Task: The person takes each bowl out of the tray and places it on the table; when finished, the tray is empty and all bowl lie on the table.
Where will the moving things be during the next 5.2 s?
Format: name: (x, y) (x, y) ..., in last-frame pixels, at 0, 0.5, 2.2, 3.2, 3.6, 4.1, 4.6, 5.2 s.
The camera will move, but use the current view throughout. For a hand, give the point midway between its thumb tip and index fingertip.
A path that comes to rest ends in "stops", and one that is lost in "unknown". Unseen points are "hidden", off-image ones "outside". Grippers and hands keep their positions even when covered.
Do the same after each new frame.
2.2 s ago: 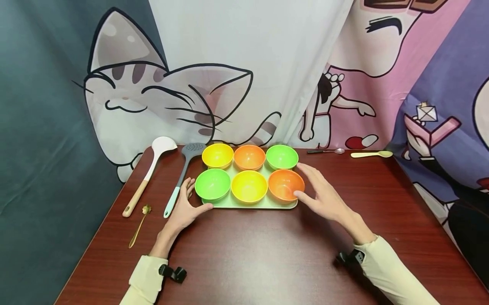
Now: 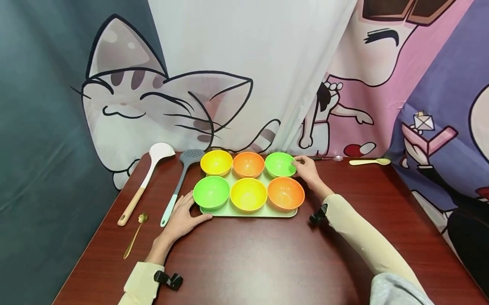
green plastic bowl: (280, 165) (288, 163) (376, 174) (396, 177) stops
right hand: (292, 161) (301, 157) (397, 184) (411, 191) (414, 188) (415, 190) (369, 171) (317, 155)

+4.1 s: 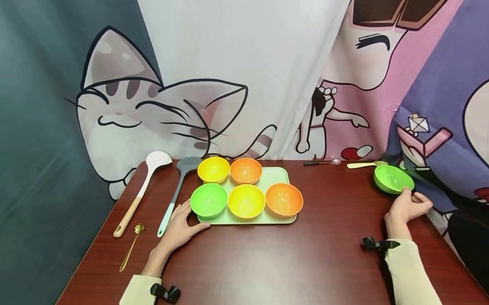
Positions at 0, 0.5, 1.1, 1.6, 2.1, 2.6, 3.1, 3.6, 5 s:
orange plastic bowl: (246, 171) (246, 171) (246, 171) (246, 171) (246, 171) (246, 171) (245, 171) (246, 172) (278, 160)
right hand: (413, 192) (367, 174) (313, 159) (284, 156) (266, 158) (259, 163) (253, 168) (255, 168) (287, 153)

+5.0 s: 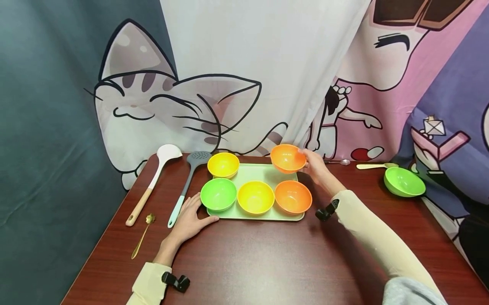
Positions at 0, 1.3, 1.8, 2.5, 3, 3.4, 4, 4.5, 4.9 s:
orange plastic bowl: (288, 158) (325, 171) (338, 177) (360, 182) (367, 182) stops
right hand: (298, 151) (340, 169) (356, 178) (379, 186) (387, 189) stops

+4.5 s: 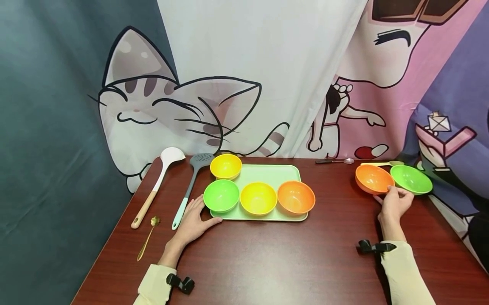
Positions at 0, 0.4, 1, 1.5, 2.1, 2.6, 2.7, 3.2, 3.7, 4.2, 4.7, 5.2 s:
right hand: (396, 189) (395, 189) (403, 190) (386, 176) (335, 162) (308, 155) (302, 154) (271, 149) (252, 149) (242, 154) (236, 161) (237, 164)

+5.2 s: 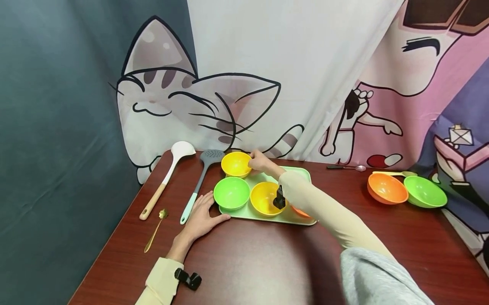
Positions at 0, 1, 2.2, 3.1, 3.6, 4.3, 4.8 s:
yellow plastic bowl: (237, 164) (256, 159) (329, 165) (342, 180) (349, 184) stops
right hand: (249, 163) (266, 147) (346, 163) (360, 187) (367, 191) (367, 192) (371, 193)

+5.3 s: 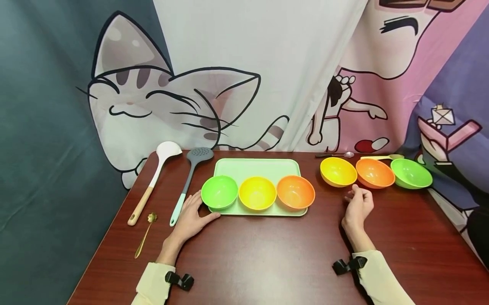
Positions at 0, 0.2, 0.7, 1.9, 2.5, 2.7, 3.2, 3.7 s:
orange plastic bowl: (296, 193) (296, 193) (296, 193) (295, 193) (296, 194) (298, 193) (302, 196) (322, 201)
right hand: (357, 188) (352, 189) (339, 188) (310, 185) (310, 185) (312, 185) (315, 188) (338, 193)

